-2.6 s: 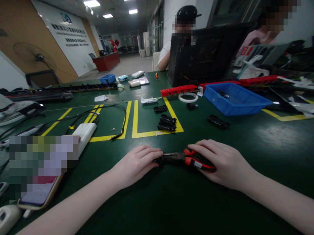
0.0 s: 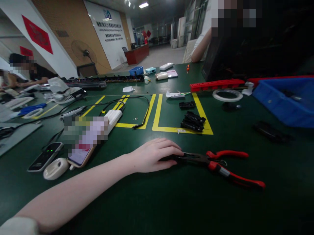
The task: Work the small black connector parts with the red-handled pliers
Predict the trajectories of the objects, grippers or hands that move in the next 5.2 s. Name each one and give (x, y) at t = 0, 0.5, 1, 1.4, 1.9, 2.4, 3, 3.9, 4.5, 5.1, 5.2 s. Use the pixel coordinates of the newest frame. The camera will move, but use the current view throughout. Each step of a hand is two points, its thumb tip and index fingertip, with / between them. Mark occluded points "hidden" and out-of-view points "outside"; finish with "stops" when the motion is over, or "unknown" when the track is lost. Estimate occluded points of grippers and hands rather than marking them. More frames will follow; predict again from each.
red-handled needle-nose pliers: (214, 162) (215, 164) (215, 167) (217, 169) (218, 171) (219, 172) (218, 171) (218, 169) (216, 168) (215, 177) (216, 178)
small black plastic connector: (173, 159) (175, 160) (176, 163) (177, 164) (178, 165) (179, 165) (178, 165) (178, 163) (178, 165) (174, 174) (174, 175)
left hand: (175, 164)/(184, 156) (175, 165)/(184, 158) (175, 168)/(184, 160) (176, 168)/(187, 159) (176, 168)/(186, 160) (176, 169)/(187, 160) (176, 168)/(188, 160) (177, 168)/(186, 158) (176, 170)/(185, 159) (175, 182)/(183, 173) (176, 182)/(183, 174)

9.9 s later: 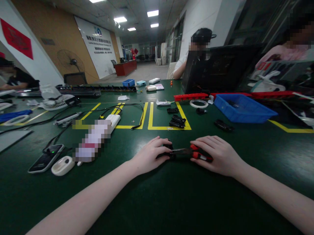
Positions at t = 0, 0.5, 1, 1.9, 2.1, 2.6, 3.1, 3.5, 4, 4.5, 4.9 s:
left hand: (167, 157)/(172, 153) (171, 164)/(174, 154) (170, 161)/(171, 155) (169, 161)/(170, 155) (169, 161)/(170, 155) (171, 159)/(171, 152) (170, 160)/(171, 153) stops

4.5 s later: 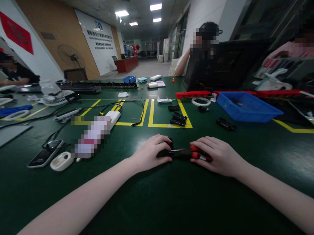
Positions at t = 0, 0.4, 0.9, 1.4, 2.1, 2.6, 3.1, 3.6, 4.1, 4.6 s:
red-handled needle-nose pliers: (194, 153) (193, 152) (194, 151) (194, 152) (193, 153) (194, 153) (195, 153) (194, 146) (193, 148) (192, 146)
right hand: (193, 157)/(191, 145) (193, 158)/(190, 147) (193, 157)/(191, 145) (194, 158)/(190, 145) (194, 158)/(190, 146) (193, 158)/(190, 145) (193, 157)/(191, 145) (195, 151)/(194, 139) (196, 151)/(193, 139) (194, 151)/(188, 139)

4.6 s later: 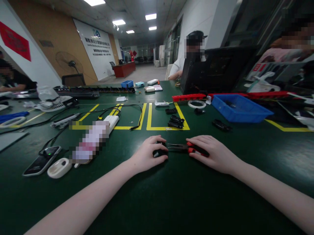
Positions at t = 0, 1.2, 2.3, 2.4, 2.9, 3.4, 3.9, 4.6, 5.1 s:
red-handled needle-nose pliers: (189, 148) (194, 141) (193, 152) (193, 153) stops
small black plastic connector: (160, 150) (159, 148) (165, 153) (165, 154) (166, 153) (168, 150) (167, 155) stops
left hand: (166, 158)/(168, 152) (169, 157)/(161, 132) (169, 165)/(174, 153) (169, 165)/(174, 153) (169, 165)/(175, 153) (168, 159)/(173, 146) (169, 162)/(176, 147) (170, 161)/(176, 151) (169, 162)/(174, 151)
right hand: (192, 153)/(186, 141) (198, 146)/(198, 135) (196, 156)/(193, 141) (196, 157)/(193, 142) (194, 157)/(192, 143) (195, 157)/(195, 144) (194, 160)/(192, 147) stops

